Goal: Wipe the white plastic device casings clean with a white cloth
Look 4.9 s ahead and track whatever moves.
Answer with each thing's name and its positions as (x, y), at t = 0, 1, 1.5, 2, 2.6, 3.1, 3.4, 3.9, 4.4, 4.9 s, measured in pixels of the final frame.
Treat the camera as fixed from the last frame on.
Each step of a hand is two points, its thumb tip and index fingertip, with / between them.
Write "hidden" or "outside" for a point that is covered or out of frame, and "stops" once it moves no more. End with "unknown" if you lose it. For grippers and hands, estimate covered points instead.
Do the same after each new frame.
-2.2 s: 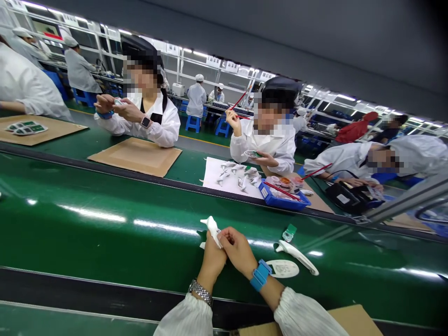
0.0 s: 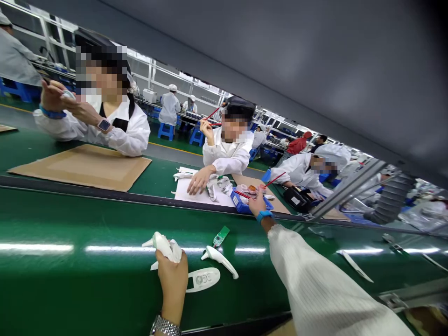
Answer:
white thermometer casing with pointed tip: (162, 245) (162, 255) outside outside hidden hidden hidden hidden hidden hidden
white wiping cloth: (173, 252) (174, 255) outside hidden hidden hidden hidden hidden hidden hidden
left hand: (180, 247)/(168, 240) (183, 247)/(165, 240) outside/(193, 318) unknown
right hand: (246, 192)/(249, 189) (234, 239)/(235, 239) unknown

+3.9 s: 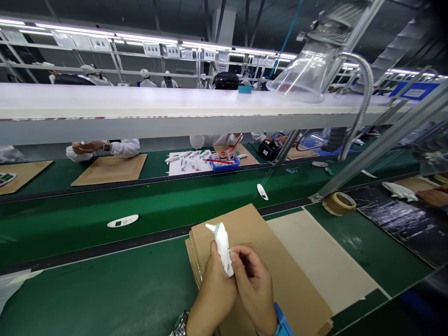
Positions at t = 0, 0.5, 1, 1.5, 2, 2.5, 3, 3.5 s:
white thermometer casing with pointed tip: (222, 242) (218, 247) (218, 251) (225, 255) (230, 260) (231, 263) (227, 264) (231, 270)
white wiping cloth: (228, 263) (225, 268) (225, 274) (231, 279) (238, 287) (239, 292) (233, 293) (244, 306)
left hand: (241, 260)/(232, 247) (234, 267)/(226, 253) (234, 270)/(225, 258) (238, 277)/(231, 263) (247, 282)/(238, 267) (250, 287)/(240, 273) (245, 288)/(237, 272) (260, 312)/(245, 270)
right hand: (234, 254)/(230, 255) (229, 255)/(226, 254) (228, 263)/(224, 263) (233, 268)/(231, 268) (240, 272)/(237, 273) (242, 278)/(239, 279) (237, 280)/(235, 282) (246, 286)/(244, 286)

